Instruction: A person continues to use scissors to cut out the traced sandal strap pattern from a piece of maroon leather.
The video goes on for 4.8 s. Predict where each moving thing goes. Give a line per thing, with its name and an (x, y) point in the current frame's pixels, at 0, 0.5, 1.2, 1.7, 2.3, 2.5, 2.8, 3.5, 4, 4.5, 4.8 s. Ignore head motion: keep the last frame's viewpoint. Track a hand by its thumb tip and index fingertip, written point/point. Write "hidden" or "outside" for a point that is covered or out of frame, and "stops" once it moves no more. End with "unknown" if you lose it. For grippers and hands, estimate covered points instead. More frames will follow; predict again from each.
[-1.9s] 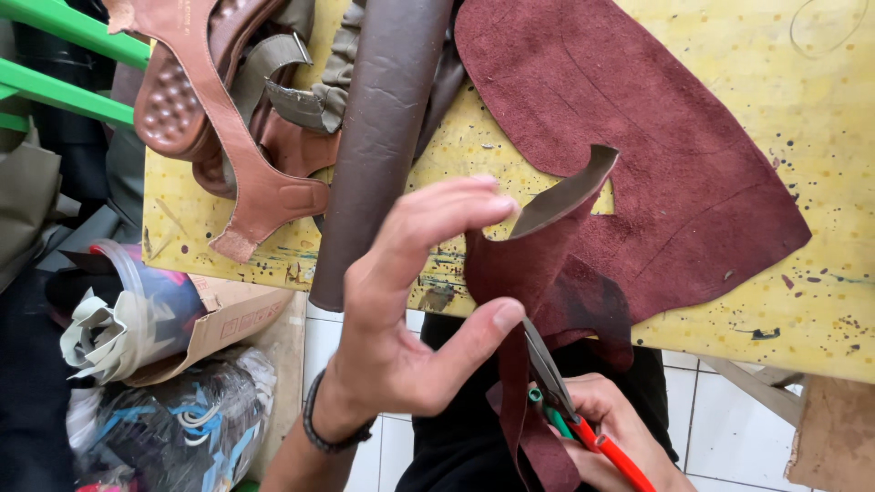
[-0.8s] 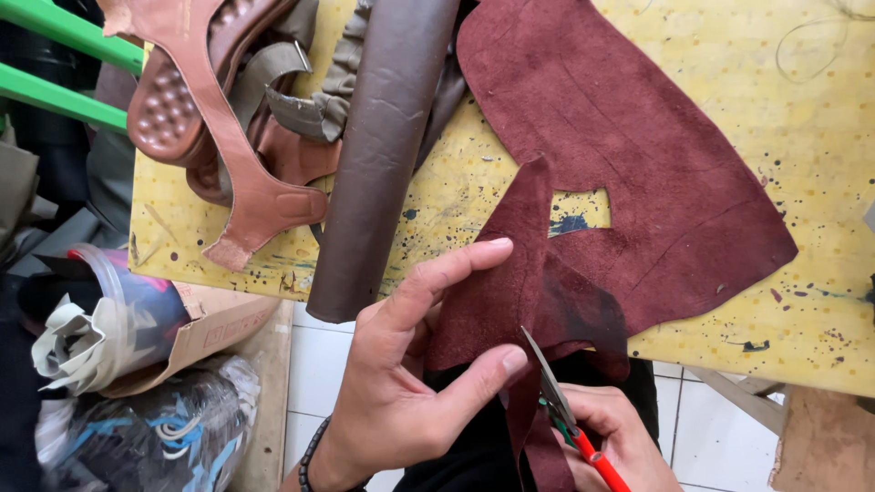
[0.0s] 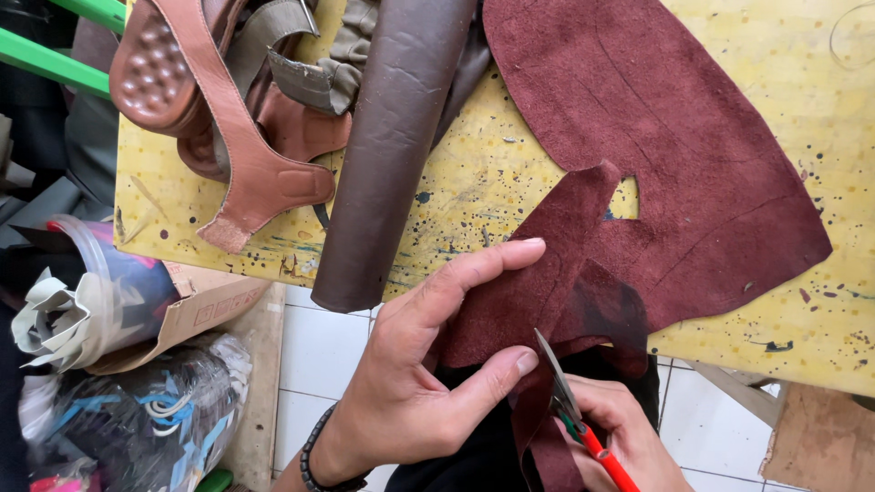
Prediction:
left hand: (529, 352)/(527, 252) (538, 353)/(535, 250) (541, 355)/(534, 254) (548, 358)/(533, 253) (542, 354)/(529, 276) (540, 357)/(528, 278) (541, 360)/(522, 281) (533, 357)/(524, 307) (535, 362)/(520, 310) (544, 368)/(517, 306) (551, 367)/(517, 310)
right hand: (528, 431)/(556, 441) (533, 436)/(562, 441) (532, 428)/(568, 439) (549, 418)/(586, 439) (534, 433)/(565, 439) (537, 425)/(562, 441) (548, 412)/(584, 438) (531, 434)/(564, 444) (535, 425)/(569, 444) (535, 429)/(567, 444) (545, 423)/(575, 443)

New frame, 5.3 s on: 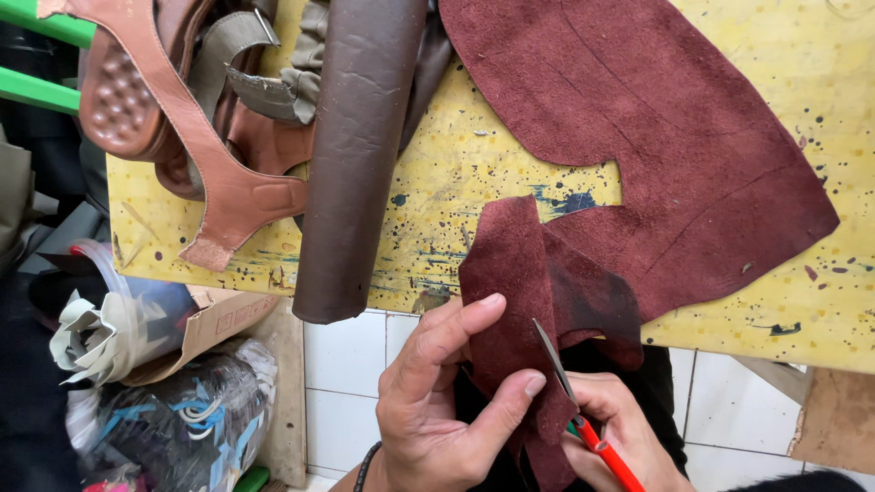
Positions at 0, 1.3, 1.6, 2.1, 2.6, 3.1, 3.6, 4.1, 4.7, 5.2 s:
red and green handled scissors: (576, 413) (626, 411) (691, 382) (753, 373) (726, 355) (697, 366) (697, 382) (786, 382) outside outside
maroon leather strap piece with brown back: (520, 294) (552, 333) (652, 343) (806, 304) (696, 246) (677, 231) (664, 258) (850, 311) outside outside
left hand: (536, 378)/(489, 305) (567, 362)/(564, 279) (675, 399)/(686, 266) (822, 356)/outside (719, 287)/(737, 151) (675, 288)/(712, 161) (658, 320)/(708, 203) unknown
right hand: (538, 421)/(560, 440) (573, 421)/(604, 439) (629, 415)/(658, 414) (687, 368)/(715, 385) (698, 385)/(688, 387) (673, 371)/(680, 385) (644, 370)/(678, 395) (700, 380)/(747, 409) (816, 381)/outside (834, 390)/outside

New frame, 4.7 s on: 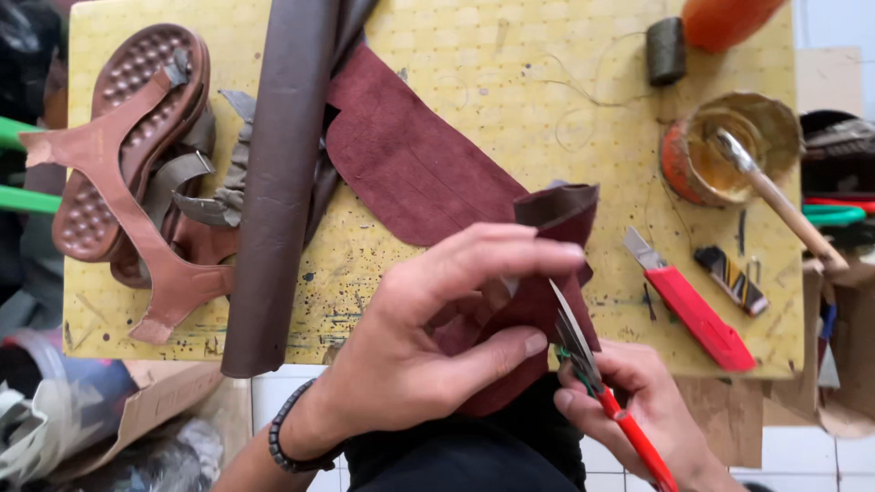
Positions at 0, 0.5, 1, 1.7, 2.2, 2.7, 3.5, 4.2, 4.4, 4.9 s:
red and green handled scissors: (599, 390) (608, 393) (538, 391) (571, 406) (605, 424) (600, 405) (592, 370) (586, 380) (583, 379) (594, 373)
maroon leather strap piece with brown back: (540, 301) (551, 239) (421, 223) (480, 240) (546, 246) (550, 237) (553, 221) (525, 209) (526, 215) (505, 226)
left hand: (541, 333)/(570, 261) (542, 306)/(568, 241) (410, 307)/(424, 238) (457, 332)/(496, 269) (514, 342)/(572, 292) (516, 332)/(582, 286) (522, 292)/(599, 253) (491, 278)/(562, 252) (493, 281)/(559, 257) (481, 259)/(573, 171)
right hand: (553, 391)/(586, 407) (562, 396)/(597, 413) (496, 394)/(525, 408) (534, 405)/(575, 424) (569, 420)/(618, 441) (570, 412)/(620, 433) (565, 385)/(604, 408) (555, 387)/(593, 408) (552, 384)/(586, 406) (553, 377)/(585, 401)

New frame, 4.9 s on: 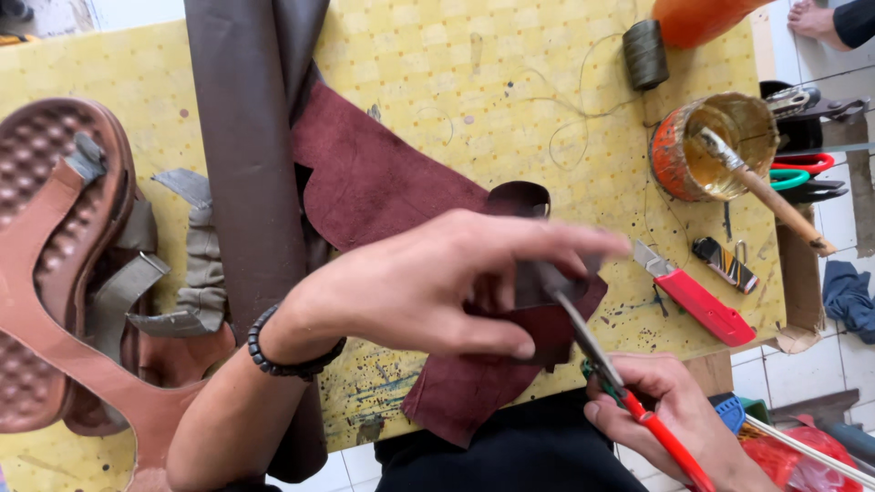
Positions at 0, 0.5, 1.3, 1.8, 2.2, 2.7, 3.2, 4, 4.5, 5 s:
red and green handled scissors: (619, 390) (624, 334) (599, 358) (605, 370) (607, 378) (614, 384) (611, 380) (611, 390) (610, 399) (611, 402)
maroon leather strap piece with brown back: (547, 307) (611, 247) (594, 258) (583, 258) (580, 266) (576, 255) (574, 261) (573, 266) (564, 277) (560, 281)
left hand: (525, 344)/(613, 243) (526, 247)/(578, 152) (600, 307)/(467, 159) (601, 304)/(460, 129) (602, 305)/(509, 146) (598, 309)/(553, 198) (598, 301)/(565, 213) (586, 317)/(566, 220) (570, 336)/(565, 234) (555, 340)/(564, 251)
right hand: (582, 402)/(618, 418) (567, 354)/(584, 383) (547, 361)/(572, 384) (554, 375)/(587, 393) (555, 378)/(593, 398) (564, 379)/(597, 392) (557, 378)/(593, 389) (569, 386)/(599, 399) (574, 395)/(602, 413) (579, 399)/(613, 422)

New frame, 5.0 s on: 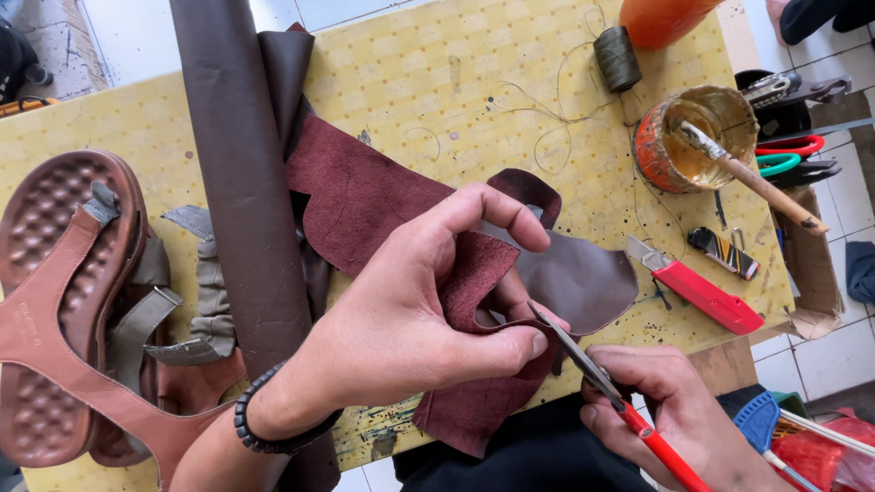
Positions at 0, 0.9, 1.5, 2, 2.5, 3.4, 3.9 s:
red and green handled scissors: (615, 399) (619, 405) (621, 406) (621, 405) (635, 389) (855, 232) (647, 407)
maroon leather strap piece with brown back: (540, 280) (535, 285) (528, 288) (525, 285) (518, 256) (518, 272) (528, 251)
left hand: (540, 336)/(542, 251) (540, 353)/(536, 267) (526, 355)/(528, 275) (524, 351)/(529, 278) (528, 355)/(530, 275) (458, 213)/(449, 255) (509, 206)/(537, 211)
right hand: (583, 398)/(619, 418) (583, 400)/(624, 416) (591, 403)/(639, 420) (596, 402)/(637, 421) (594, 398)/(644, 407) (791, 196)/(801, 229) (590, 399)/(594, 400)

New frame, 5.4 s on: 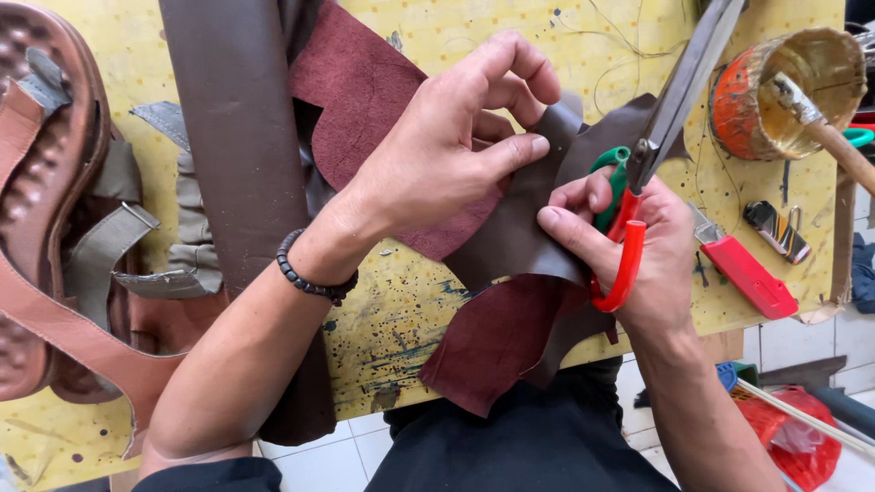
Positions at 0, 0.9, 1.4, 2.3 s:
red and green handled scissors: (637, 178) (606, 238) (615, 232) (635, 224)
maroon leather strap piece with brown back: (540, 225) (558, 229) (558, 243) (556, 240)
left hand: (542, 141)/(548, 104) (563, 160)/(570, 142) (560, 212)/(562, 135) (498, 121)/(505, 62)
right hand: (545, 210)/(595, 210) (538, 265)/(586, 264) (545, 265)/(589, 267) (566, 249)/(605, 251)

